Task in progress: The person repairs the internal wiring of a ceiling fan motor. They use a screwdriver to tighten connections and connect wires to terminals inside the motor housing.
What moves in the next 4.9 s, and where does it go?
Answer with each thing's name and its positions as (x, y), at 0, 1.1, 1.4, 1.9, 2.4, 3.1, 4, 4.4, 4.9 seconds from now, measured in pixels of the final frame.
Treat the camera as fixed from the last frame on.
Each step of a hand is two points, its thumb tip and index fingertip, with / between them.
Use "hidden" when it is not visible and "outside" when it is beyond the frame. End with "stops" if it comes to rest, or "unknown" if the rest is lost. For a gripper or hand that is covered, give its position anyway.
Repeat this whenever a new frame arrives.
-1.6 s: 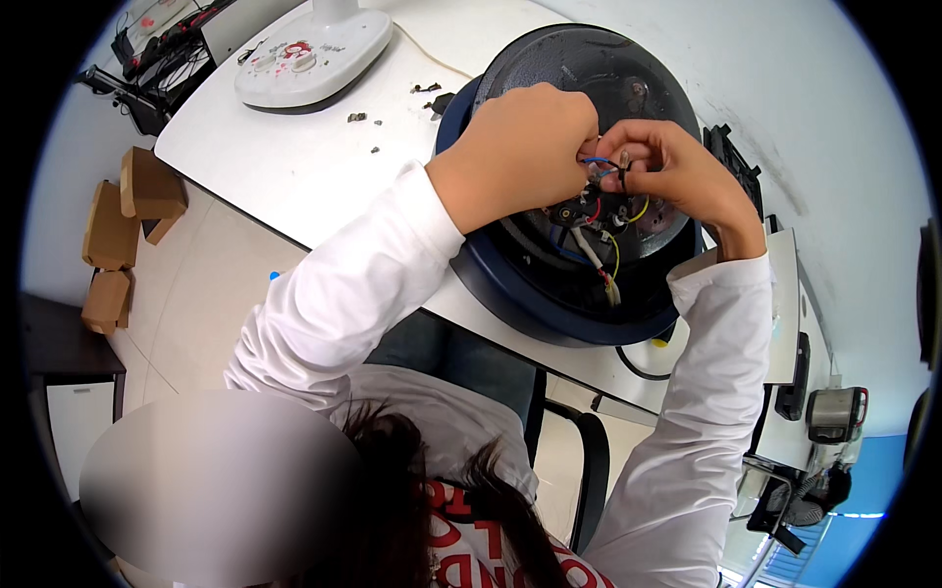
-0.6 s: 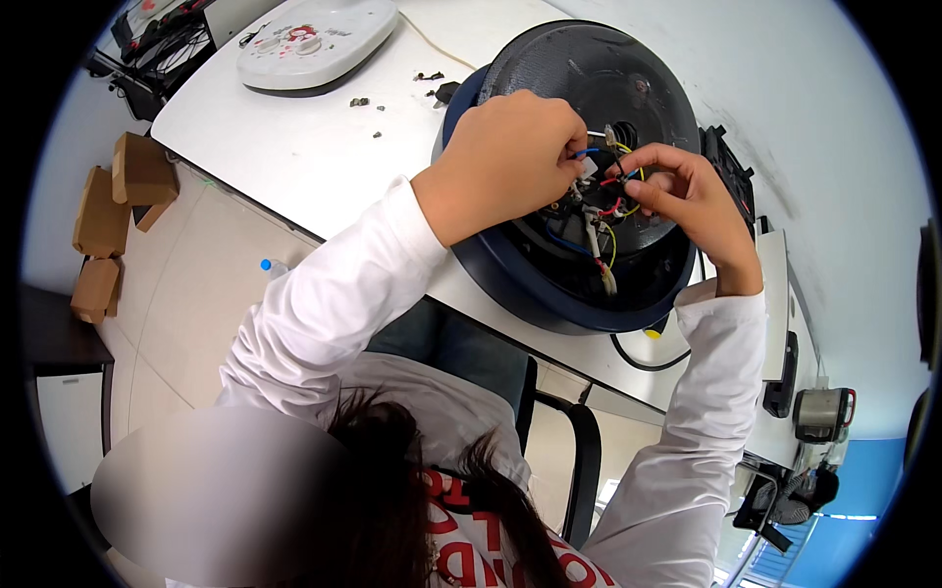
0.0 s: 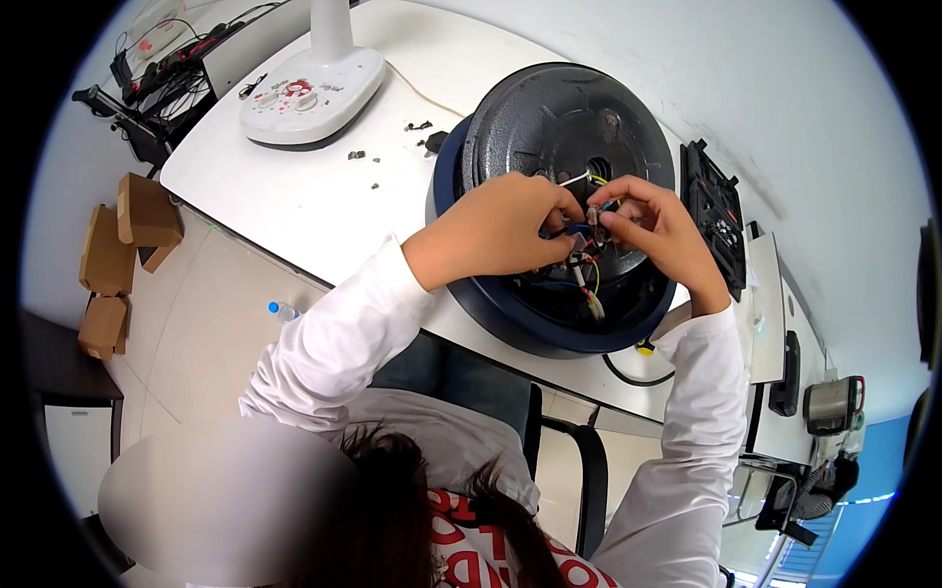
blue and black wire bundle: (583, 226) (595, 227) (595, 230) (595, 222) (592, 225) (593, 226) (592, 226) (600, 230) (604, 220)
left hand: (571, 240)/(574, 217) (582, 264)/(583, 228) (585, 262)/(587, 217) (584, 259)/(582, 202) (575, 243)/(568, 228) (583, 249)/(584, 234) (588, 245)/(589, 221) (586, 245)/(573, 231) (582, 234)/(567, 234)
right hand: (601, 219)/(594, 204) (608, 223)/(610, 215) (605, 221)/(608, 215) (598, 210)/(598, 196) (609, 216)/(600, 209) (610, 221)/(607, 217) (607, 222)/(605, 213) (611, 219)/(602, 213) (607, 216)/(594, 208)

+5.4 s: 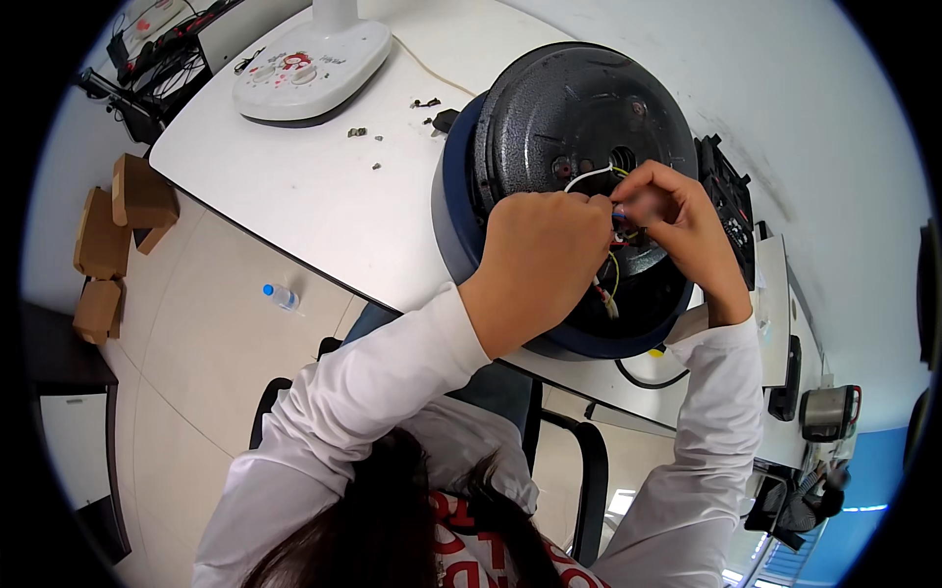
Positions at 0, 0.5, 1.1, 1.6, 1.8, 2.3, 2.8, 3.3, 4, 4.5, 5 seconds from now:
blue and black wire bundle: (618, 218) (609, 215) (618, 194) (622, 183) (621, 179) (616, 180) (616, 185) (609, 188) (604, 185) (602, 182) (610, 184)
black and yellow screwdriver: (658, 351) (658, 351) (658, 351) (658, 351) (658, 351) (658, 351) (658, 351) (658, 351) (658, 351) (658, 351) (689, 320)
left hand: (601, 236)/(585, 229) (602, 232)/(597, 206) (597, 198)/(596, 187) (600, 185)/(603, 176) (600, 180)/(603, 169) (592, 178)/(599, 170) (595, 192)/(603, 177) (588, 200)/(593, 179) (586, 193)/(589, 178) (585, 190)/(591, 175) (589, 186)/(595, 171)
right hand: (627, 214)/(617, 198) (628, 214)/(629, 203) (628, 212)/(626, 198) (638, 210)/(621, 192) (635, 203)/(618, 183) (608, 198)/(602, 183) (603, 200)/(608, 191) (602, 204)/(606, 194) (614, 198)/(602, 186) (682, 292)/(701, 287) (692, 312)/(683, 322)

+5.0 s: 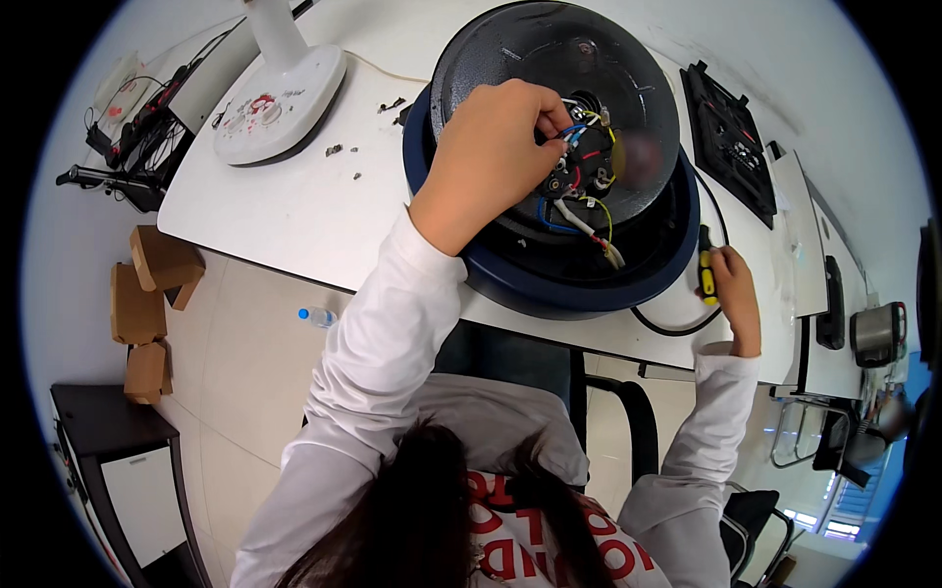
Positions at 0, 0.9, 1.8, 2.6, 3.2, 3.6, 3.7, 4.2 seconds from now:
black and yellow screwdriver: (705, 256) (724, 248) (716, 256) (701, 268) (703, 274) (707, 261) (708, 270) (695, 280)
left hand: (554, 140)/(557, 123) (555, 145)/(560, 130) (560, 144)/(565, 128) (550, 144)/(582, 109) (549, 157)/(588, 118) (543, 158)/(583, 119) stops
right hand: (711, 246)/(705, 259) (753, 294)/(767, 262) (743, 310)/(774, 286) (711, 339)/(737, 297) (702, 343)/(721, 281) (722, 315)/(739, 281) (710, 327)/(727, 281) (704, 321)/(712, 302)

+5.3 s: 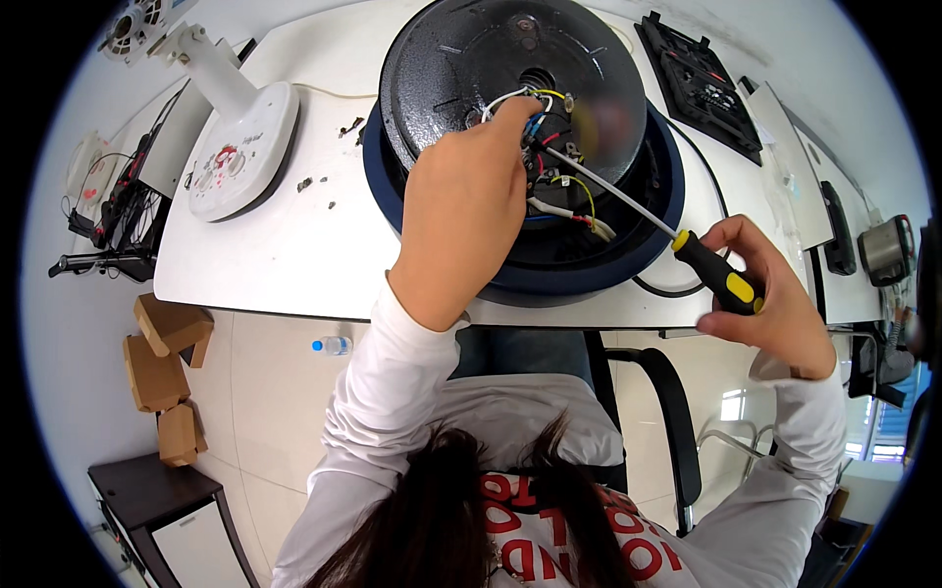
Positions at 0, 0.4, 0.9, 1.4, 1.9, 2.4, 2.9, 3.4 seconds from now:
blue and black wire bundle: (533, 126) (533, 129) (529, 124) (514, 120) (521, 119) stops
black and yellow screwdriver: (689, 247) (687, 236) (684, 246) (705, 250) (719, 244) (724, 251) (701, 243) (686, 219)
left hand: (509, 150)/(533, 109) (507, 154)/(536, 112) (502, 156)/(499, 93) (494, 152)/(496, 125) stops
right hand: (702, 305)/(704, 247) (707, 272)/(707, 242) (699, 293)/(692, 246) (731, 264)/(711, 240) (728, 270)/(718, 232) (728, 275)/(728, 247) (696, 285)/(706, 238) (680, 242)/(690, 200)

